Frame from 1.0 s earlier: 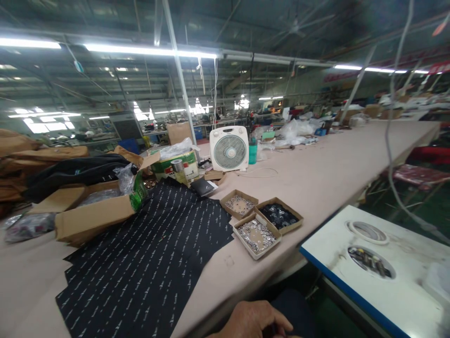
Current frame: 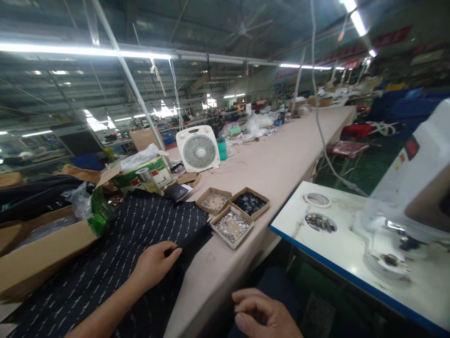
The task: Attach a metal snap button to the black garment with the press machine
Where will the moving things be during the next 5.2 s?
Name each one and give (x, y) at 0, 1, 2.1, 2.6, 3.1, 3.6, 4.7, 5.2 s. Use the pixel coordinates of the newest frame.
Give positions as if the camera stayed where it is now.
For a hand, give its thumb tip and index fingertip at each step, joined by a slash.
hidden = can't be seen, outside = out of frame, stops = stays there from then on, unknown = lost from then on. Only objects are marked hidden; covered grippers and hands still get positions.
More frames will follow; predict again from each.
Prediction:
black printed garment piece: (123, 268) hidden outside hidden outside outside outside outside
left hand: (181, 249)/(178, 255) (303, 276)/(321, 240) (286, 274)/(294, 284) outside/(330, 331) outside/(335, 337) (328, 337)/(314, 336) outside outside
right hand: (228, 315)/(229, 317) (326, 267)/(323, 269) (328, 311)/(325, 315) (345, 322)/(340, 320) (352, 308)/(349, 310) (373, 316)/(368, 319) outside outside

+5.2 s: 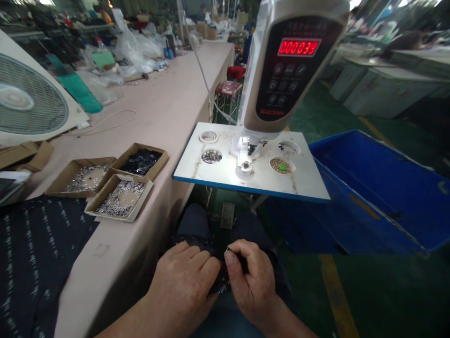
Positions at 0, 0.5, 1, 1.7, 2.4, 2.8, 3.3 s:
black printed garment piece: (214, 268) (207, 289) (207, 286) (206, 293) (211, 299) (199, 302) (198, 299)
left hand: (212, 268)/(214, 276) (201, 298)/(213, 290) (200, 307)/(212, 299) (185, 304)/(216, 287) (201, 291)/(202, 299) (212, 287)/(197, 287) (209, 286)/(197, 282)
right hand: (232, 255)/(229, 253) (227, 288)/(220, 287) (226, 297)/(216, 301) (227, 297)/(224, 315) (226, 288)/(219, 299) (218, 277)/(215, 285) (215, 268)/(212, 270)

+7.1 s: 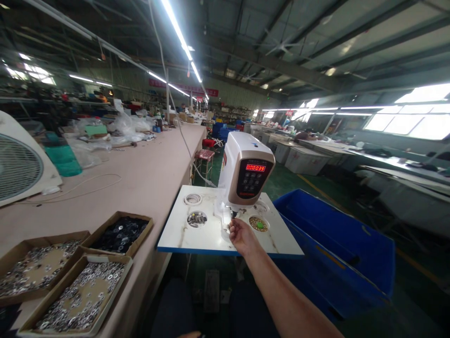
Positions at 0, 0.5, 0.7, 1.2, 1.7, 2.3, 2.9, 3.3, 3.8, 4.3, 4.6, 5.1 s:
black printed garment piece: hidden hidden hidden outside outside (224, 285) (225, 278) (218, 269) (221, 260) stops
right hand: (233, 219)/(233, 221) (234, 219)/(233, 221) (237, 219)/(235, 222) outside (230, 301)/(233, 315) (231, 246)/(237, 257) (234, 238)/(231, 244) (235, 231)/(232, 229) (235, 220)/(235, 224) stops

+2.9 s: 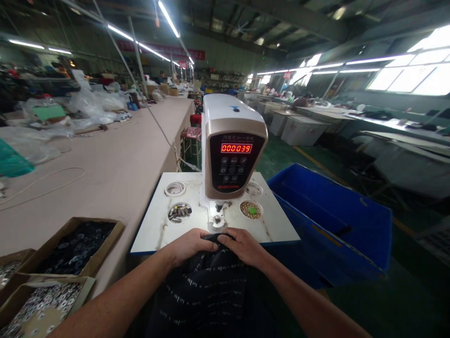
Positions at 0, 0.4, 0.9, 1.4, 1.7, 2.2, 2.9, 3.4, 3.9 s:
black printed garment piece: (207, 286) (199, 275) (205, 261) (205, 259) (207, 261) (205, 260) (206, 262) stops
left hand: (219, 249)/(219, 249) (217, 233)/(215, 234) (218, 218)/(218, 219) (218, 216)/(217, 218) (218, 218)/(217, 219) (218, 218)/(215, 220) (213, 217)/(206, 214) (208, 218)/(213, 221) (217, 225)/(211, 220)
right hand: (219, 236)/(216, 241) (220, 226)/(218, 224) (221, 212)/(222, 216) (220, 210)/(220, 213) (220, 212)/(219, 215) (219, 212)/(219, 216) (221, 213)/(222, 211) (223, 214)/(221, 216) (222, 219)/(219, 216)

